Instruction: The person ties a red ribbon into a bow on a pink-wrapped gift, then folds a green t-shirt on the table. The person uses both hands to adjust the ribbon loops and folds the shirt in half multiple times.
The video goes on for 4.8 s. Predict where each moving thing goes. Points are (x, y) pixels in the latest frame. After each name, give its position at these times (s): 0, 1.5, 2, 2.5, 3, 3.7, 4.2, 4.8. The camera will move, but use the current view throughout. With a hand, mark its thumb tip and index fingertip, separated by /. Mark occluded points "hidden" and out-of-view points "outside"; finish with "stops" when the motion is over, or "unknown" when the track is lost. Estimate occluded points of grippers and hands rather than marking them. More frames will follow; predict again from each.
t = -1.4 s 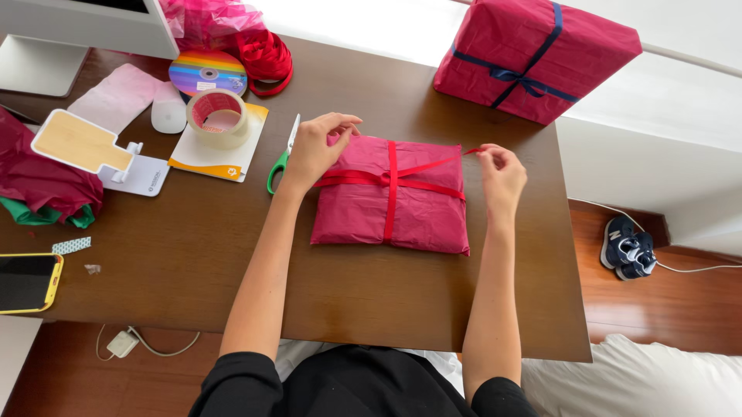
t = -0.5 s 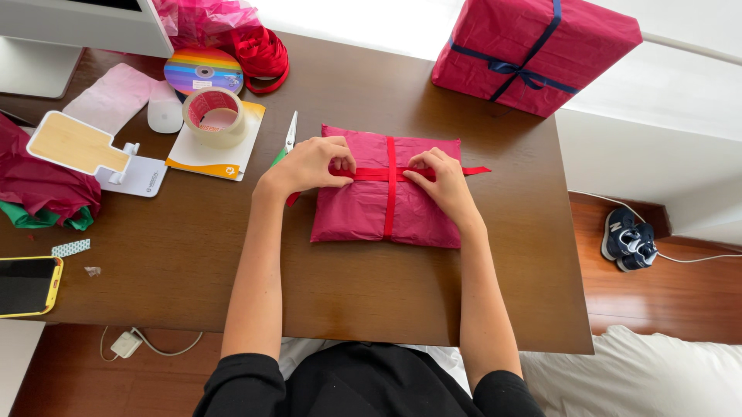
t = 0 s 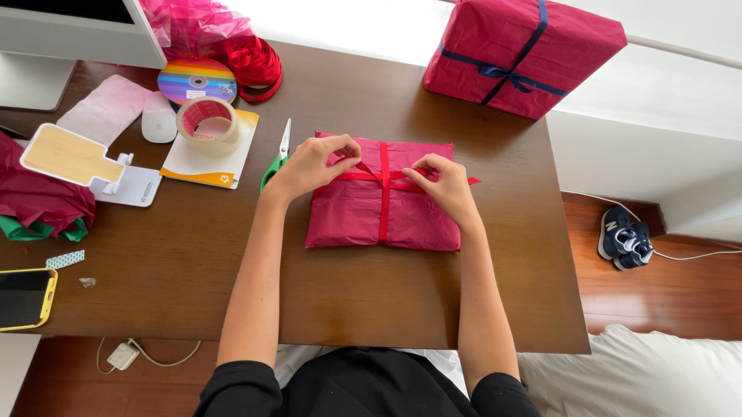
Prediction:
left hand: (358, 161)/(357, 152) (375, 136)/(384, 132) (393, 157)/(396, 133) (381, 149)/(386, 139) (358, 121)/(362, 128) (367, 123)/(363, 129) (331, 125)/(311, 114) (393, 159)/(398, 152)
right hand: (407, 171)/(415, 170) (429, 148)/(418, 168) (416, 164)/(400, 148) (401, 166)/(391, 157) (393, 168)/(385, 161) (380, 178)/(383, 170) (392, 172)/(390, 168) (401, 165)/(396, 161)

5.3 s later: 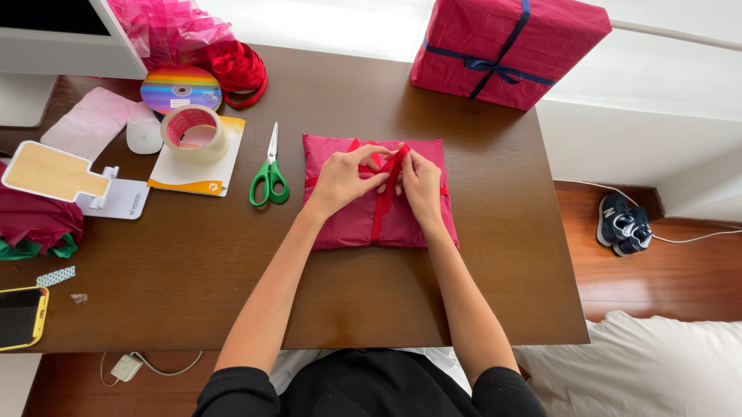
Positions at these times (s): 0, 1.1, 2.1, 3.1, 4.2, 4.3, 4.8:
left hand: (384, 175)/(386, 152) (377, 177)/(373, 170) (373, 166)/(373, 153) (356, 159)/(356, 155) (351, 164)/(345, 163) (350, 162)/(346, 161) (360, 177)/(347, 172)
right hand: (403, 147)/(390, 158) (388, 156)/(387, 157) (376, 181)/(381, 172) (428, 140)/(431, 168) (400, 176)/(415, 191) (402, 174)/(416, 192) (384, 190)/(394, 181)

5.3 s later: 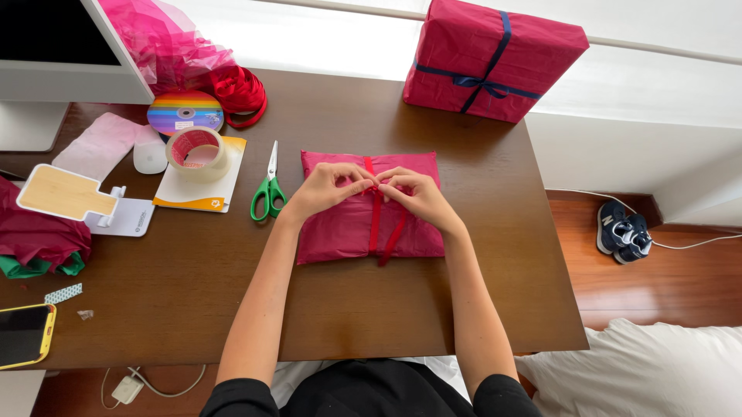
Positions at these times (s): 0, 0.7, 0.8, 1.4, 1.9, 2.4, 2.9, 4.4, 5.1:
left hand: (369, 185)/(366, 189) (362, 176)/(352, 182) (360, 173)/(355, 177) (376, 173)/(374, 166) (374, 171)/(374, 163) (364, 177)/(362, 161) (370, 182)/(373, 177) (332, 167)/(337, 159) (364, 177)/(366, 175)
right hand: (384, 192)/(385, 199) (388, 184)/(384, 189) (398, 179)/(394, 187) (401, 171)/(397, 178) (395, 180)/(391, 177) (379, 182)/(380, 188) (376, 187)/(379, 184) (387, 185)/(384, 191) (386, 187)/(385, 191)

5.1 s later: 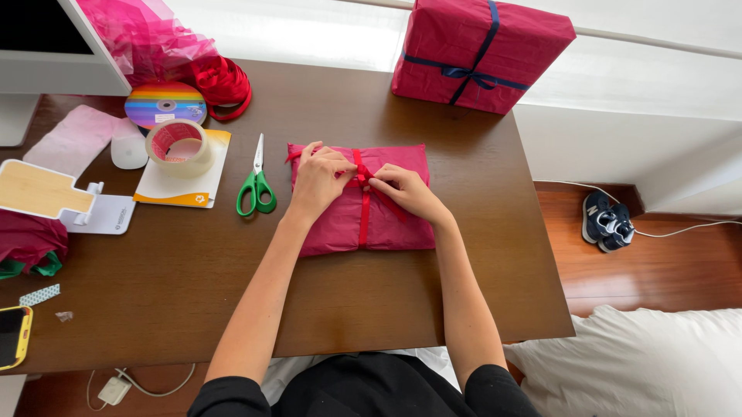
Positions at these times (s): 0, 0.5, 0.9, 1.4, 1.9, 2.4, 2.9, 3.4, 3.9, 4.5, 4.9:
left hand: (351, 172)/(353, 170) (365, 189)/(361, 181) (366, 190)/(361, 182) (362, 194)/(359, 181) (361, 185)/(358, 177) (360, 184)/(356, 180) (354, 188)/(356, 182) (361, 182)/(360, 179) (361, 182)/(358, 179) (359, 194)/(358, 187) (361, 191)/(361, 184)

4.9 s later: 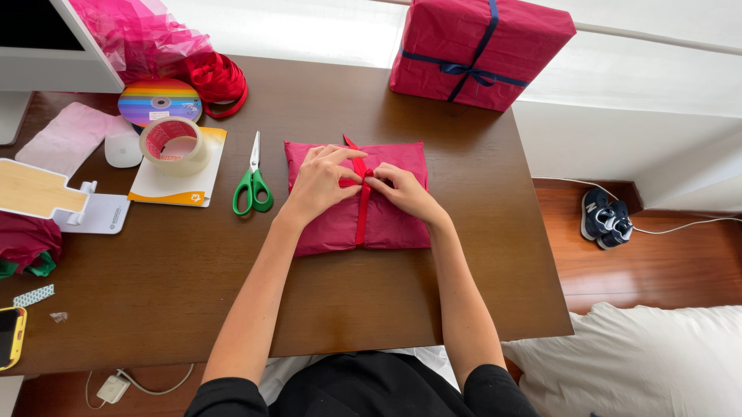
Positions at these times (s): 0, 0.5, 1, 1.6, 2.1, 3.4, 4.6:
left hand: (358, 189)/(358, 182) (341, 194)/(335, 189) (341, 183)/(339, 175) (345, 189)/(353, 177) (344, 186)/(349, 177) (346, 186)/(351, 175) (333, 191)/(330, 183)

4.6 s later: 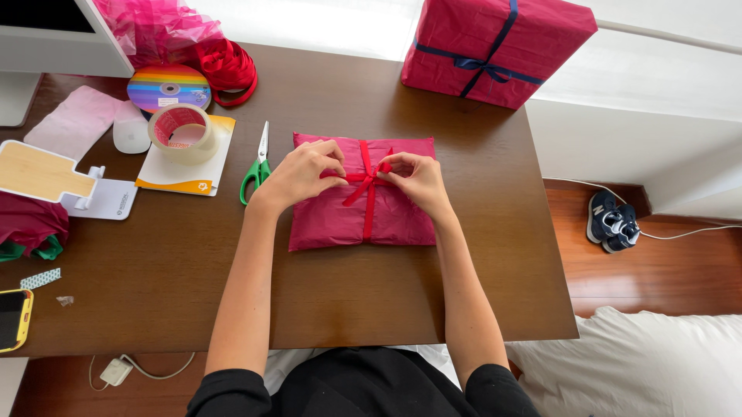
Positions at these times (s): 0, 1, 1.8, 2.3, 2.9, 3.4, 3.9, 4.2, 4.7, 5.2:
left hand: (343, 183)/(340, 175) (365, 172)/(363, 162) (358, 198)/(360, 184) (358, 195)/(362, 181) (342, 175)/(345, 167) (341, 175)/(343, 166) (366, 184)/(358, 176) (364, 185)/(356, 179) (361, 184)/(354, 177) (294, 128)/(286, 140)
right hand: (382, 173)/(381, 164) (383, 169)/(375, 142) (387, 190)/(391, 184) (391, 178)/(393, 172) (369, 173)/(373, 156) (375, 170)/(378, 156) (383, 174)/(383, 166) (390, 186)/(398, 185) (398, 195)/(399, 186) (423, 150)/(438, 137)

